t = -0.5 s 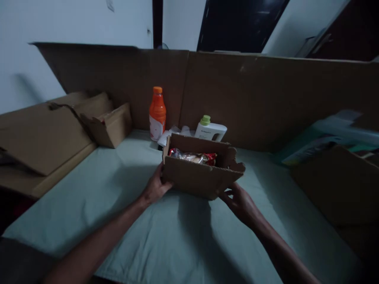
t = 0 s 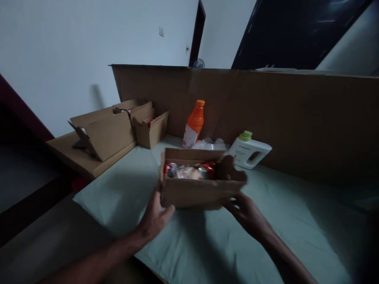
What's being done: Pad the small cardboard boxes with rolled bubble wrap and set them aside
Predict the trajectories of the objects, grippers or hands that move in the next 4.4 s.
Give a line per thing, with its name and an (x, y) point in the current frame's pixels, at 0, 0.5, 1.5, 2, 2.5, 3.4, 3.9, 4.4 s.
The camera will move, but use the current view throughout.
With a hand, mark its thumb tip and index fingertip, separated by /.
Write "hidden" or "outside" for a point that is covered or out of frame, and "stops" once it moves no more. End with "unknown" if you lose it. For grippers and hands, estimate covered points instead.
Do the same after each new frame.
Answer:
small cardboard box of shiny snack packets: (198, 181) (125, 148) stops
small cardboard box of red packets: outside outside outside outside outside (252, 197) (251, 194) (245, 192)
rolled bubble wrap piece: hidden hidden hidden hidden hidden hidden (202, 152) (185, 174)
left hand: (180, 208)/(174, 184) (121, 182)/(109, 170) (172, 209)/(170, 195) (196, 229)/(198, 217) (199, 231)/(201, 212) (207, 208)/(207, 187) (205, 158)/(203, 151) (180, 172)/(182, 165)
right hand: (231, 205)/(229, 201) (141, 164)/(145, 151) unknown

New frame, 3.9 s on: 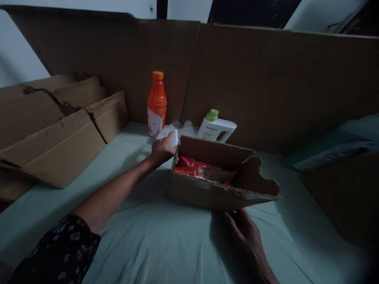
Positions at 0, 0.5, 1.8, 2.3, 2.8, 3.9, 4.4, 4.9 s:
small cardboard box of red packets: (219, 177) (214, 176) (202, 157) stops
rolled bubble wrap piece: (170, 137) (149, 167) (168, 226) (166, 255) (168, 261) (177, 243) (175, 243) (178, 250)
left hand: (173, 144)/(171, 136) (142, 167)/(146, 156) (157, 210)/(161, 204) (117, 247)/(129, 237) (148, 268)/(161, 256) (151, 255)/(147, 265) (153, 262)/(155, 248) (161, 252)/(168, 245)
right hand: (224, 212)/(225, 205) (226, 212)/(225, 204) (211, 211)/(213, 192) (192, 237)/(188, 227) (178, 229)/(170, 215) (178, 270)/(177, 245) outside/(171, 281) (188, 280)/(186, 266)

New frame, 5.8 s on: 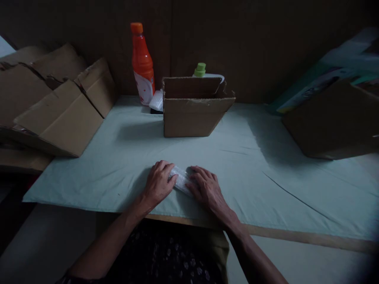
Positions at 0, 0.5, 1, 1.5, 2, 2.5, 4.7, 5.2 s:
small cardboard box of red packets: (194, 107) (194, 107) (194, 107) (194, 107) (196, 115) (172, 146) hidden (173, 141)
rolled bubble wrap piece: (182, 180) (187, 188) (194, 174) (200, 169) (264, 159) (177, 134) (179, 143) (179, 143)
left hand: (174, 174)/(175, 167) (180, 189)/(189, 173) (189, 185)/(190, 184) (183, 139)/(181, 122) (167, 130)/(178, 132) (135, 171)/(152, 166) unknown
right hand: (187, 182)/(188, 178) (188, 196)/(191, 169) (198, 172)/(202, 172) (208, 162)/(208, 166) (263, 159)/(256, 151) (184, 121)/(185, 123) (242, 179)/(235, 179) (200, 156)/(200, 143)

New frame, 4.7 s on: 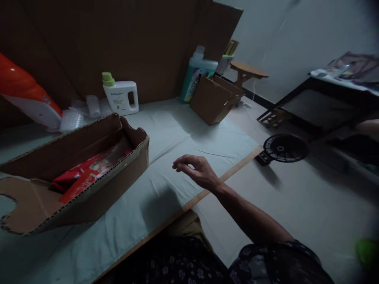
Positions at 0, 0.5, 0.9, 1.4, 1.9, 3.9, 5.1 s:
small cardboard box of red packets: hidden (107, 163) (127, 157) outside outside outside outside
small cardboard box of tissue packs: (216, 99) (216, 99) (216, 99) hidden hidden (209, 106) (127, 147)
right hand: (180, 163)/(176, 165) (144, 161)/(140, 148) (151, 158)/(153, 154) (66, 174)/(56, 157) (31, 161)/(33, 144) (213, 107)/(209, 111) (158, 137)/(157, 139)

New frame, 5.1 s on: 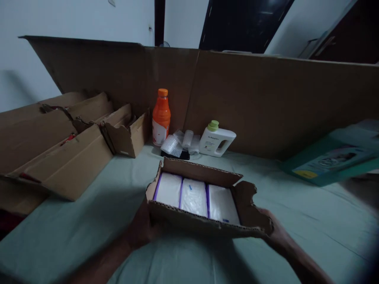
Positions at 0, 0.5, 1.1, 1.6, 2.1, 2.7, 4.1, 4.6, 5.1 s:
small cardboard box of tissue packs: (201, 201) (199, 201) (197, 200) (204, 192) (201, 199) stops
bubble wrap sheet: hidden (189, 142) (209, 168) (246, 216) outside (172, 250) (204, 165) (196, 172) (199, 173)
right hand: (240, 212)/(232, 208) (189, 139)/(183, 140) unknown

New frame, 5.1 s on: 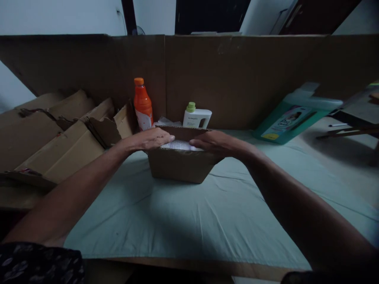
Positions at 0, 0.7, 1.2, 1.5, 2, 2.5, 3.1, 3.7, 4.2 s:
small cardboard box of tissue packs: (181, 158) (201, 155) (101, 162) (94, 155) (85, 154) stops
bubble wrap sheet: (181, 146) (86, 151) stops
right hand: (193, 141)/(199, 152) (214, 165)/(216, 160) (131, 159)/(134, 147) (117, 174)/(121, 157) (117, 179)/(114, 169) (116, 181)/(116, 171) (112, 188)/(114, 176) (166, 181)/(164, 170) (173, 217)/(170, 198)

